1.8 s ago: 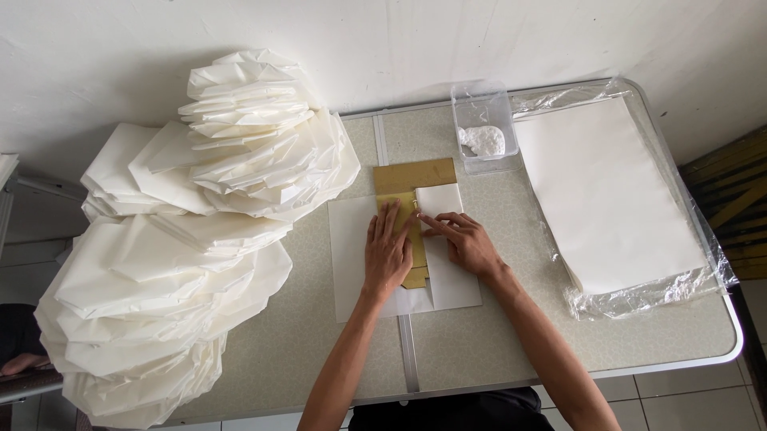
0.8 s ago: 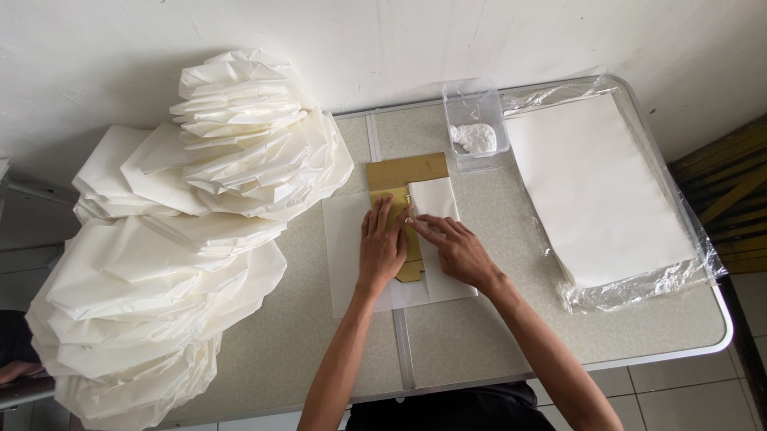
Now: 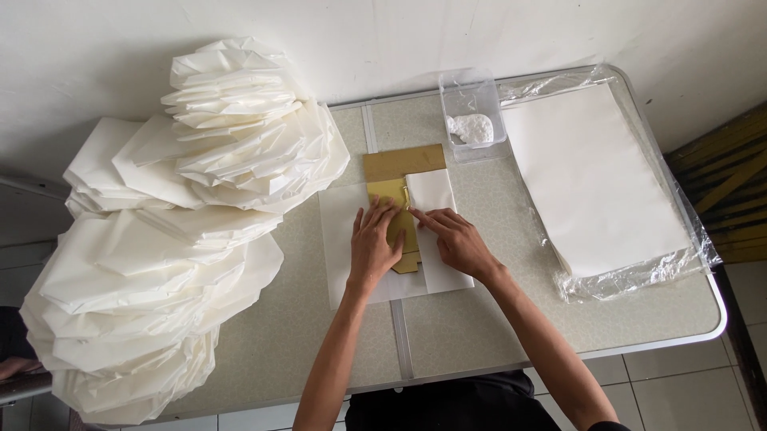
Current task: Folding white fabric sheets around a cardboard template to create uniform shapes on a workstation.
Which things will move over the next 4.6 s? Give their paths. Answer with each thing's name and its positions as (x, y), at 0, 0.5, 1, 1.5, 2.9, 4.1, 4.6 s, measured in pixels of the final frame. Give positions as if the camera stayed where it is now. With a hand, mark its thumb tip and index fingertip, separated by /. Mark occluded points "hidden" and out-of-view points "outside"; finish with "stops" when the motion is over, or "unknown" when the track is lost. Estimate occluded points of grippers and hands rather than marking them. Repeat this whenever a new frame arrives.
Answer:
right hand: (443, 232)/(412, 212) (437, 230)/(411, 200) (448, 236)/(421, 211) (443, 227)/(421, 229) (446, 234)/(427, 216) (423, 243)/(417, 235) (437, 240)/(420, 227)

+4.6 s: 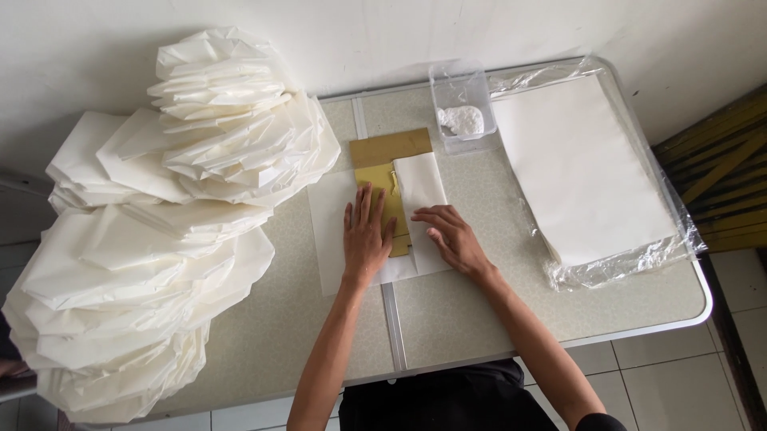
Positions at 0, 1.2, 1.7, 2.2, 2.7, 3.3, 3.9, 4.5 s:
right hand: (428, 230)/(411, 218) (430, 227)/(418, 212) (432, 235)/(413, 232) (415, 233)/(409, 223) (412, 240)/(408, 225) (413, 237)/(410, 227) (454, 154)/(460, 136) (474, 146)/(478, 135)

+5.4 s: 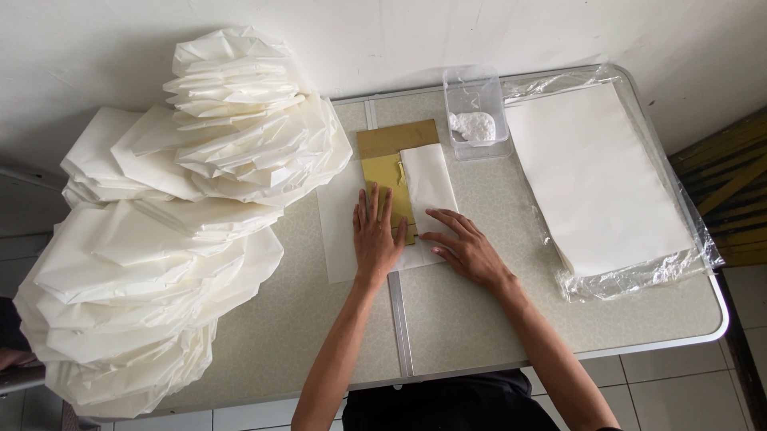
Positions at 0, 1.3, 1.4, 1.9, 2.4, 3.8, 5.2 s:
right hand: (432, 248)/(420, 236) (431, 272)/(419, 236) (426, 265)/(415, 233) (431, 281)/(422, 267) (427, 274)/(421, 256) (504, 155)/(498, 147) (427, 272)/(423, 266)

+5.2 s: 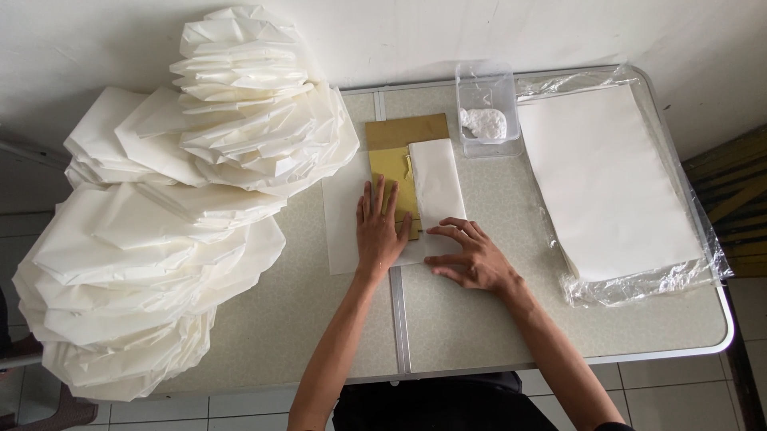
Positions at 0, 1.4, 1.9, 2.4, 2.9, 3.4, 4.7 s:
white sheet wrapped around cardboard template: (397, 207) (424, 221) stops
left hand: (411, 214)/(397, 184) (394, 220)/(386, 184) (431, 211)/(417, 190) (423, 206)/(421, 174) (423, 208)/(417, 178) (426, 213)/(420, 181) (449, 267)/(423, 199)
right hand: (430, 271)/(426, 264) (438, 211)/(435, 182) (443, 200)/(431, 183) (430, 209)/(424, 181) (430, 210)/(425, 183) (430, 209)/(424, 183) (434, 215)/(426, 179)

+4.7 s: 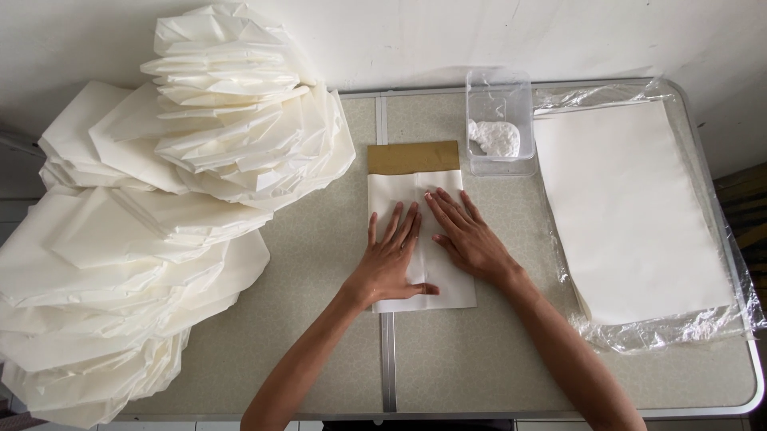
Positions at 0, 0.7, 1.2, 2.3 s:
left hand: (444, 297)/(421, 218) (417, 230)/(414, 194) (418, 232)/(414, 195) (417, 203)/(415, 171)
right hand: (432, 237)/(425, 196) (418, 264)/(419, 199) (416, 304)/(409, 217) (427, 236)/(431, 196)

